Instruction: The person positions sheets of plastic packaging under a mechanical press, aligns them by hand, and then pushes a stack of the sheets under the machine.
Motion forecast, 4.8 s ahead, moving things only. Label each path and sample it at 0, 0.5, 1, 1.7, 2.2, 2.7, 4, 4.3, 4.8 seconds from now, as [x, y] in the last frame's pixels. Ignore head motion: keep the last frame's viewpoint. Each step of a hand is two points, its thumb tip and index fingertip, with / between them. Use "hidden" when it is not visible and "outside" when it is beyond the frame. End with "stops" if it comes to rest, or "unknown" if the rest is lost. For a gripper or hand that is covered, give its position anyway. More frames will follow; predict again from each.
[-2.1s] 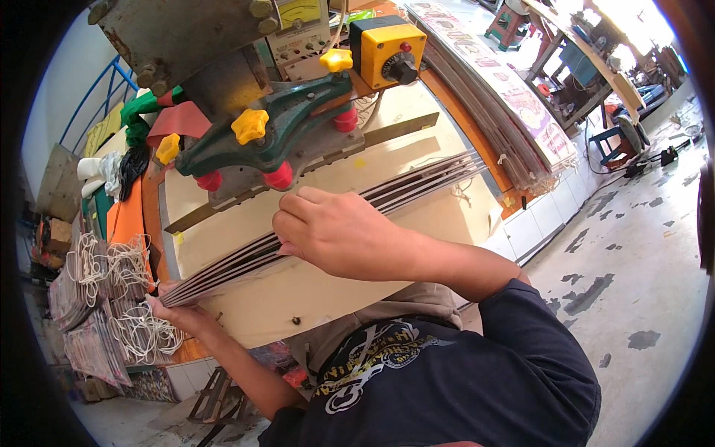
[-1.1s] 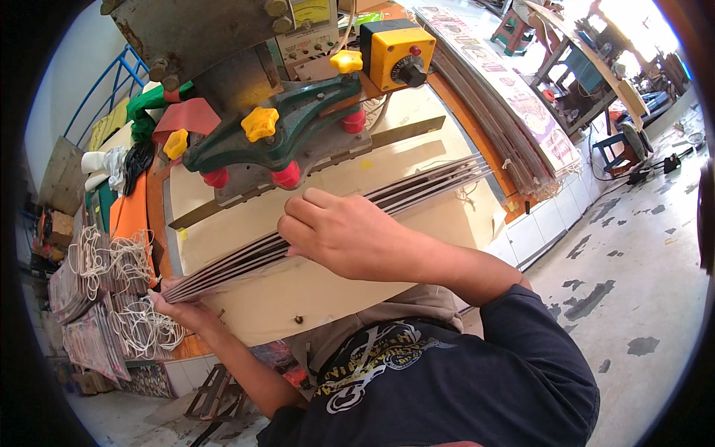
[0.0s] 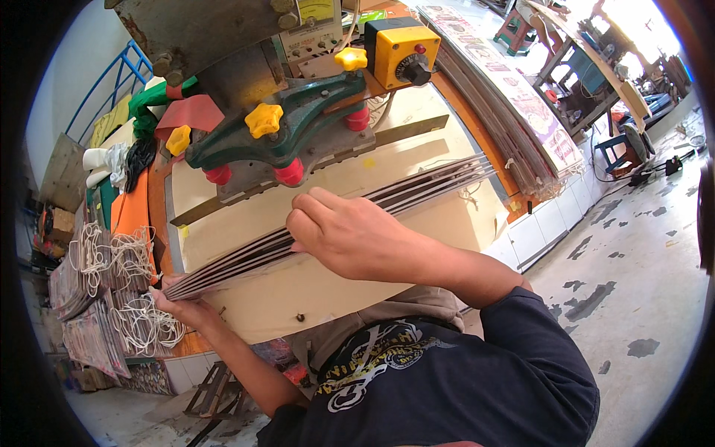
stack of long printed packaging sheets: [333, 220] [333, 220] [333, 220] [333, 220] [333, 220] [332, 220] [304, 234] [305, 232] [316, 230]
right hand: [298, 248]/[309, 227] [304, 248]/[306, 235] [320, 248]/[321, 237] [315, 248]/[318, 235] [317, 242]/[313, 229] [320, 242]/[316, 229] [315, 239]/[318, 227] [310, 238]/[317, 228] [309, 240]/[316, 224]

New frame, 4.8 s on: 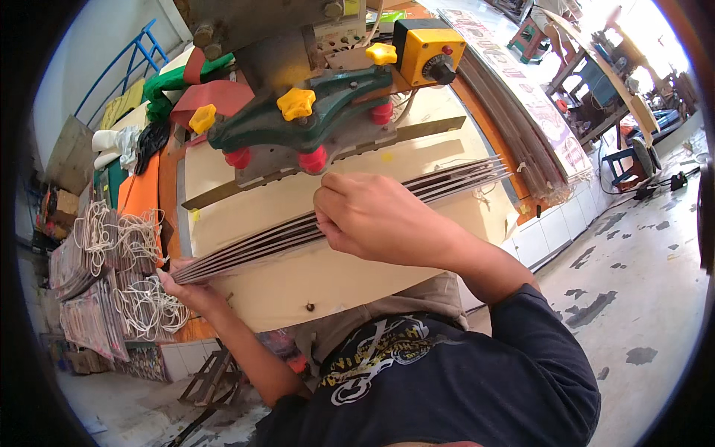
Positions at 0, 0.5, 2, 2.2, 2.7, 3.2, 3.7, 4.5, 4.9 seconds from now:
stack of long printed packaging sheets: [333, 220] [336, 221] [333, 225] [325, 226] [312, 225] [313, 226] [345, 214] [332, 220] [331, 221]
left hand: [157, 276]/[186, 268] [159, 276]/[189, 270] [157, 272]/[189, 268] [159, 271]/[189, 271] [163, 271]/[192, 270] [163, 272]/[189, 266] [155, 272]/[184, 269] [157, 286]/[187, 270] [197, 279]/[194, 268]
right hand: [329, 227]/[336, 211] [323, 229]/[336, 215] [332, 257]/[337, 240] [335, 249]/[338, 231] [353, 238]/[343, 230] [357, 244]/[333, 235] [390, 226]/[386, 194] [483, 194]/[466, 161] [471, 197]/[466, 176]

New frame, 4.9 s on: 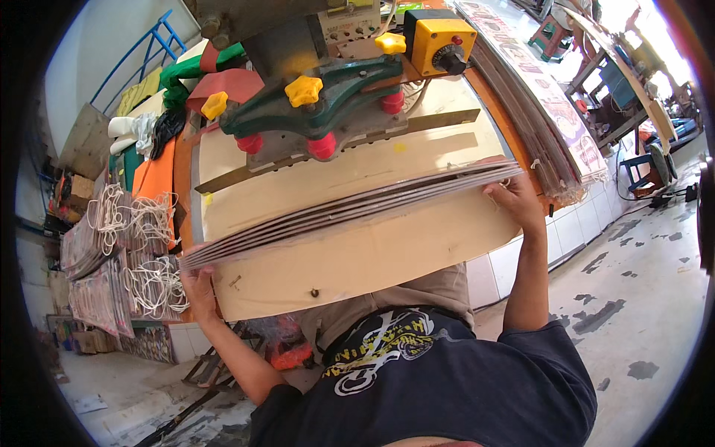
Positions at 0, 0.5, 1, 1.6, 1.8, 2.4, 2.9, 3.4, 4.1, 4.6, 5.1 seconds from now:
stack of long printed packaging sheets: [341, 208] [360, 227] [364, 233] [357, 239] [356, 240] [358, 240] stops
left hand: [207, 261]/[205, 250] [209, 251]/[215, 268] [216, 258]/[216, 272] [223, 263]/[221, 277] [222, 264]/[221, 279] [219, 262]/[213, 267] [220, 264]/[218, 279] [221, 265]/[219, 281] [219, 266]/[218, 280] [215, 268]/[219, 279] [208, 268]/[212, 284]
right hand: [482, 191]/[479, 170] [493, 176]/[491, 193] [485, 180]/[497, 189] [487, 187]/[498, 185] [487, 186]/[497, 185] [491, 185]/[506, 176] [494, 189]/[503, 191] [492, 190]/[501, 196] [493, 193]/[505, 198] [499, 186]/[512, 188] [596, 149]/[605, 149]

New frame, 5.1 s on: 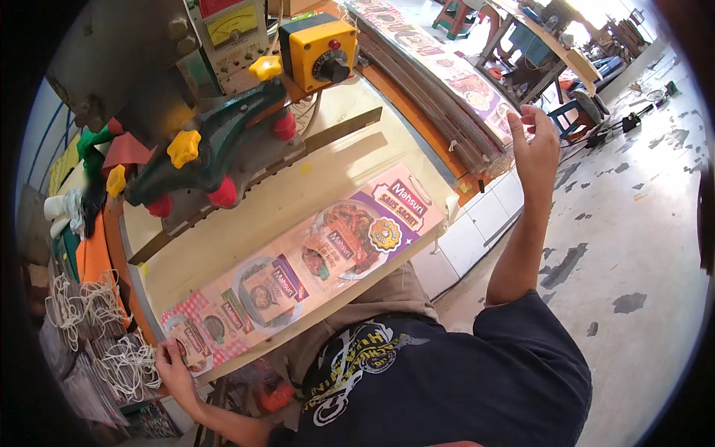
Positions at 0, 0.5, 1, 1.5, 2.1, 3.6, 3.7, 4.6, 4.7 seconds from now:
long printed packaging sheet with string loop: [436, 55] [437, 56] [439, 55] [435, 56] [440, 61] [455, 49] [458, 49] [560, 110] [563, 118]
right hand: [514, 114]/[524, 111] [512, 120]/[529, 126] [513, 118]/[531, 125] [515, 117]/[523, 129] [533, 117]/[533, 121] [551, 129]/[547, 117] [555, 132]/[552, 119] [608, 205]/[603, 192] [606, 204]/[601, 192]

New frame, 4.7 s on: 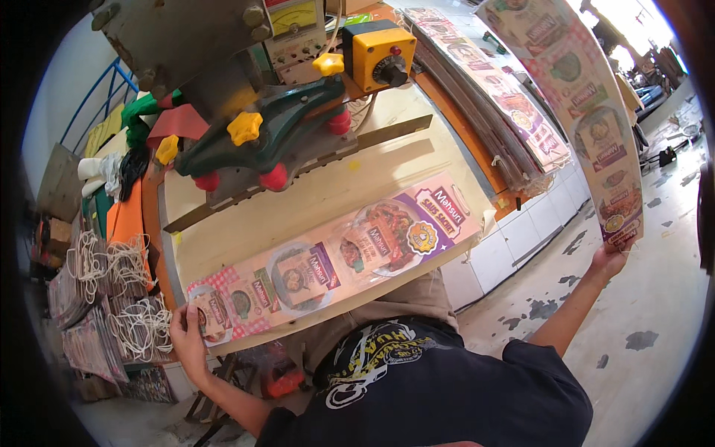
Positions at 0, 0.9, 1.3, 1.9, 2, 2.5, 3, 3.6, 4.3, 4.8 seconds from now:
stack of long printed packaging sheets: [330, 261] [331, 260] [329, 260] [332, 262] [333, 260] [326, 264] [327, 283] stops
long printed packaging sheet with string loop: [603, 145] [557, 99] [526, 94] [577, 97] [589, 105] [518, 216] [355, 219] [276, 239] [337, 271] [306, 239]
left hand: [189, 306]/[194, 308] [194, 309]/[199, 310] [196, 309]/[202, 312] [193, 306]/[188, 300] [192, 305]/[188, 297] [176, 300]/[176, 293] [159, 311]/[168, 286] [145, 302]/[150, 288] [168, 293]/[176, 276] [153, 293]/[164, 279]
right hand: [634, 238]/[631, 225] [607, 195]/[601, 185] [598, 183]/[589, 170] [614, 214]/[610, 203] [618, 221]/[614, 210] [603, 223]/[601, 211] [544, 155]/[531, 145] [468, 144]/[446, 140] [475, 135]/[454, 138] [492, 133]/[475, 140]

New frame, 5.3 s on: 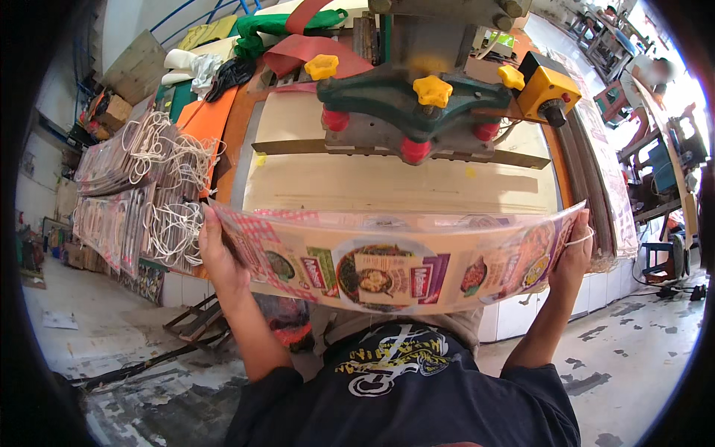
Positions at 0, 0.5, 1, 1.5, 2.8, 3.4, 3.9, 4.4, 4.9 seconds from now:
long printed packaging sheet with string loop: [404, 274] [421, 243] [418, 247] [413, 226] [424, 232] stops
left hand: [204, 210]/[222, 211] [229, 219]/[231, 203] [258, 222]/[254, 206] [260, 206]/[261, 195] [257, 216]/[256, 208] stops
right hand: [589, 215]/[565, 219] [589, 223]/[572, 220] [572, 231]/[562, 224] [554, 214]/[547, 206] [541, 217]/[537, 212] stops

